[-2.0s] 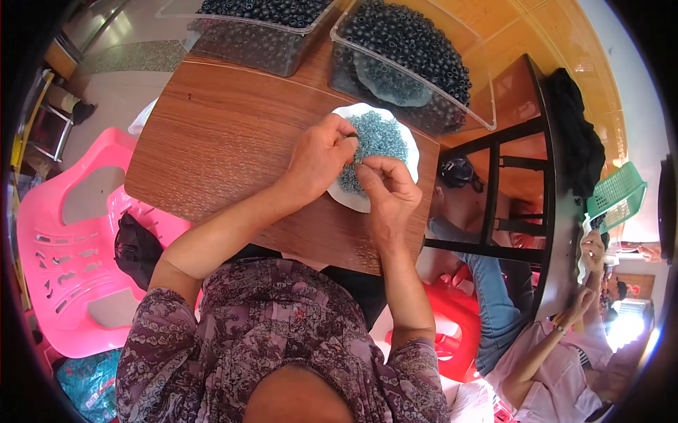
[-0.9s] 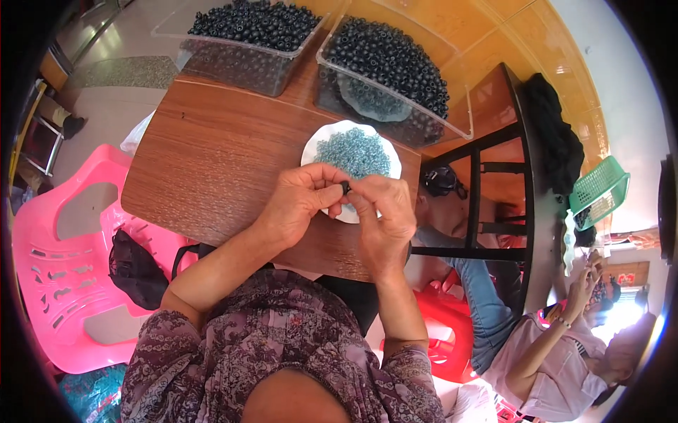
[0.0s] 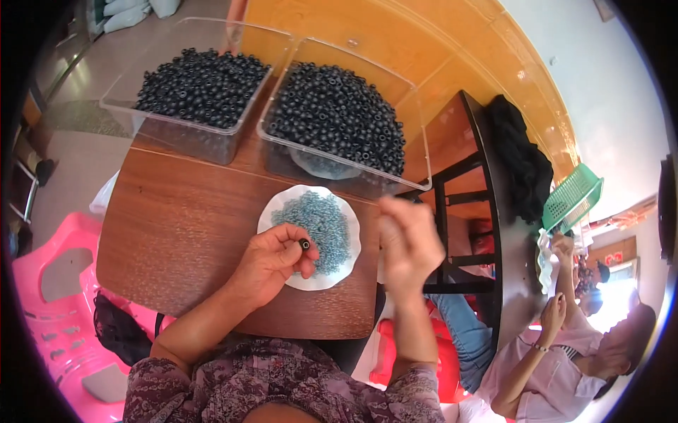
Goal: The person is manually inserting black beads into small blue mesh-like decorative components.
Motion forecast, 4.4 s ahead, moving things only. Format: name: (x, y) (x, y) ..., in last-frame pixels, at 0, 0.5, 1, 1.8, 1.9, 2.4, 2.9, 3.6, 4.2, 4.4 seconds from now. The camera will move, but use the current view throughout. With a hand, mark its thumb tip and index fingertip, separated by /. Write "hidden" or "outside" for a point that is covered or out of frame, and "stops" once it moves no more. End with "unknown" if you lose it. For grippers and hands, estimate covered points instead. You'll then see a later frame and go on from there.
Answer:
black oval bead: (305, 244) (301, 246) (303, 250) (307, 241) (308, 244) (316, 253) (319, 262) (318, 270) (317, 275) (314, 274)
small black plug bead: hidden hidden hidden (336, 220) (331, 239) (327, 252) (325, 262) (323, 270) stops
left hand: (298, 243)/(307, 238) (297, 245)/(302, 244) (300, 249)/(305, 246) (301, 241)/(308, 236) (302, 244)/(309, 238) (310, 253)/(317, 248) (316, 264)/(320, 258) (311, 269)/(316, 266) (312, 275)/(315, 272) (309, 274)/(312, 270)
right hand: (386, 218)/(387, 203) (403, 157)/(401, 149) (400, 159)/(393, 155) (343, 220)/(340, 209) (334, 239)/(332, 228) (330, 252)/(333, 245) (328, 264)/(331, 258) (324, 276)/(325, 262) (325, 278)/(325, 269) (321, 280)/(323, 268)

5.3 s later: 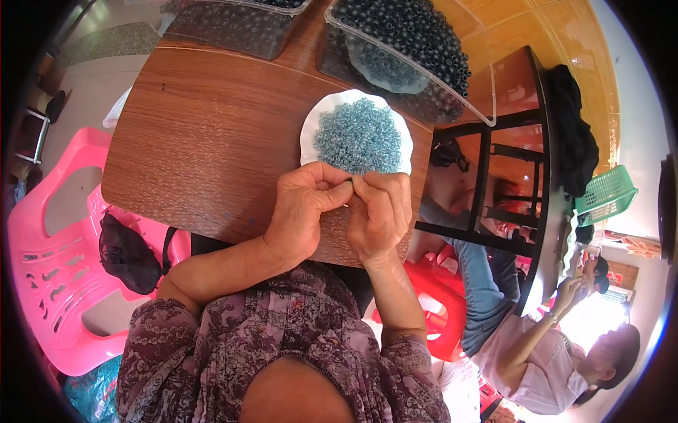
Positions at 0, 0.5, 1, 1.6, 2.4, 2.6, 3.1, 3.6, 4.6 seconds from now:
left hand: (346, 185)/(349, 178) (339, 179)/(347, 174) (331, 179)/(340, 178) (266, 6)/outside (358, 46)/(376, 30) (403, 37)/(408, 37) (410, 60)/(415, 57) (416, 41)/(428, 44) (345, 155)/(353, 138)
right hand: (354, 189)/(361, 174) (349, 187)/(362, 165) (342, 189)/(351, 175) (370, 194)/(375, 181) (352, 182)/(356, 177) (360, 177)/(364, 170) (365, 171)/(371, 160) (360, 173)/(364, 165) (351, 165)/(360, 150)

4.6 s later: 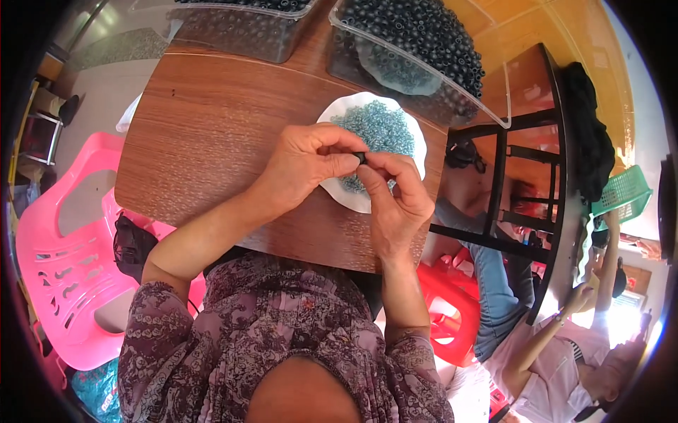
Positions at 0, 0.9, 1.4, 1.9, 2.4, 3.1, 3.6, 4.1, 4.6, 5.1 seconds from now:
black oval bead: (359, 158) (333, 197) (336, 197) (338, 202) (328, 205) (315, 193) (306, 183) stops
left hand: (355, 161)/(364, 144) (329, 201)/(333, 188) (330, 202)/(333, 187) (336, 208)/(338, 192) (328, 212)/(331, 199) (305, 188)/(318, 192) (297, 178)/(307, 181) stops
right hand: (362, 171)/(371, 156) (339, 205)/(348, 199) (341, 204)/(351, 190) (341, 211)/(355, 198) (333, 214)/(347, 206) (306, 228)/(304, 219) (343, 164)/(336, 152) (372, 181)/(372, 170) (360, 178)/(361, 172) (346, 178)/(340, 167)

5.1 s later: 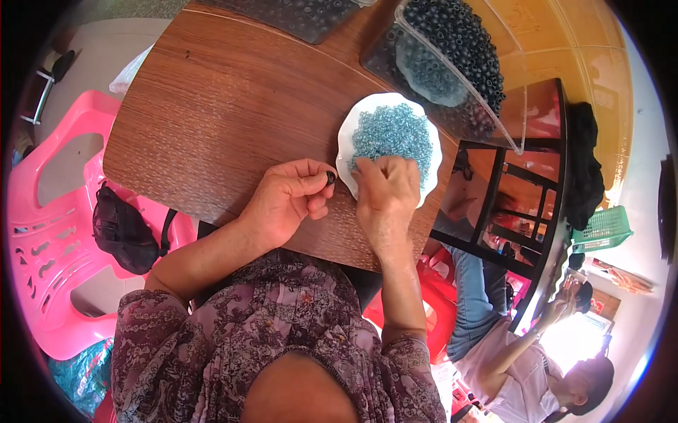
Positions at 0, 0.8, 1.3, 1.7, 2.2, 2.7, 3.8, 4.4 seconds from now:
left hand: (321, 173)/(329, 175) (320, 166)/(328, 165) (360, 174)/(361, 177) (371, 187)/(372, 183) (372, 183)/(371, 187) (369, 177)/(366, 184) (370, 170)/(367, 179) (365, 178)/(366, 176)
right hand: (367, 175)/(365, 164) (355, 172)/(361, 167) (373, 189)/(383, 181) (379, 193)/(387, 187) (372, 193)/(382, 188) (372, 192)/(385, 186) (373, 184)/(388, 177) (380, 184)/(385, 175)

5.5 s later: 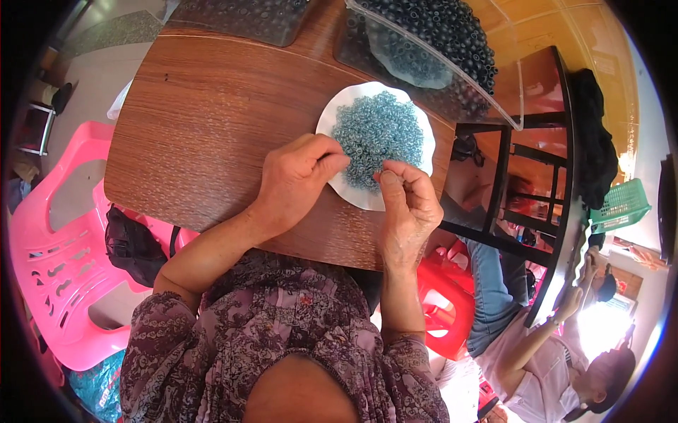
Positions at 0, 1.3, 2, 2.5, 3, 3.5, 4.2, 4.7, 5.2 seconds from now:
black oval bead: hidden (357, 194) (355, 181) (359, 176) (355, 182) (354, 194) (360, 198) (361, 199) (362, 203)
small black plug bead: hidden hidden hidden hidden (367, 201) (378, 207) (385, 202) (378, 200) (374, 205)
left hand: (341, 157)/(340, 151) (352, 192)/(358, 185) (343, 174)/(356, 173) (347, 169)/(364, 170) (342, 179)/(357, 171) (346, 192)/(356, 184) (353, 195)/(361, 188) (356, 203)/(364, 192) (357, 208)/(365, 197)
right hand: (386, 175)/(388, 164) (364, 199)/(371, 192) (366, 210)/(375, 197) (344, 202)/(349, 189) (368, 210)/(377, 193) (386, 209)/(388, 190) (385, 207)/(395, 192) (380, 206)/(389, 191) (377, 210)/(382, 200)

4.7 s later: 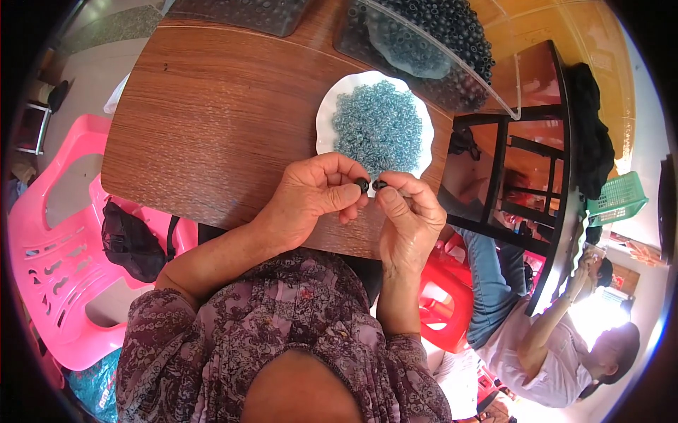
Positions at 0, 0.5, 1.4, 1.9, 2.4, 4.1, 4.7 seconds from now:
black oval bead: (362, 185) (363, 189) (363, 200) (369, 187) (372, 191) hidden outside
small black plug bead: (379, 185) (375, 191) (371, 200) hidden hidden hidden hidden
left hand: (358, 188)/(365, 178) (358, 193)/(366, 183) (359, 201)/(367, 194) (362, 185)/(368, 181) (367, 190)/(373, 187) (366, 170)/(372, 166) outside
right hand: (381, 192)/(390, 176) (378, 195)/(383, 185) (380, 206)/(381, 191) (367, 203)/(378, 179) (385, 193)/(385, 180) (373, 184)/(386, 160) (448, 157)/(458, 147)

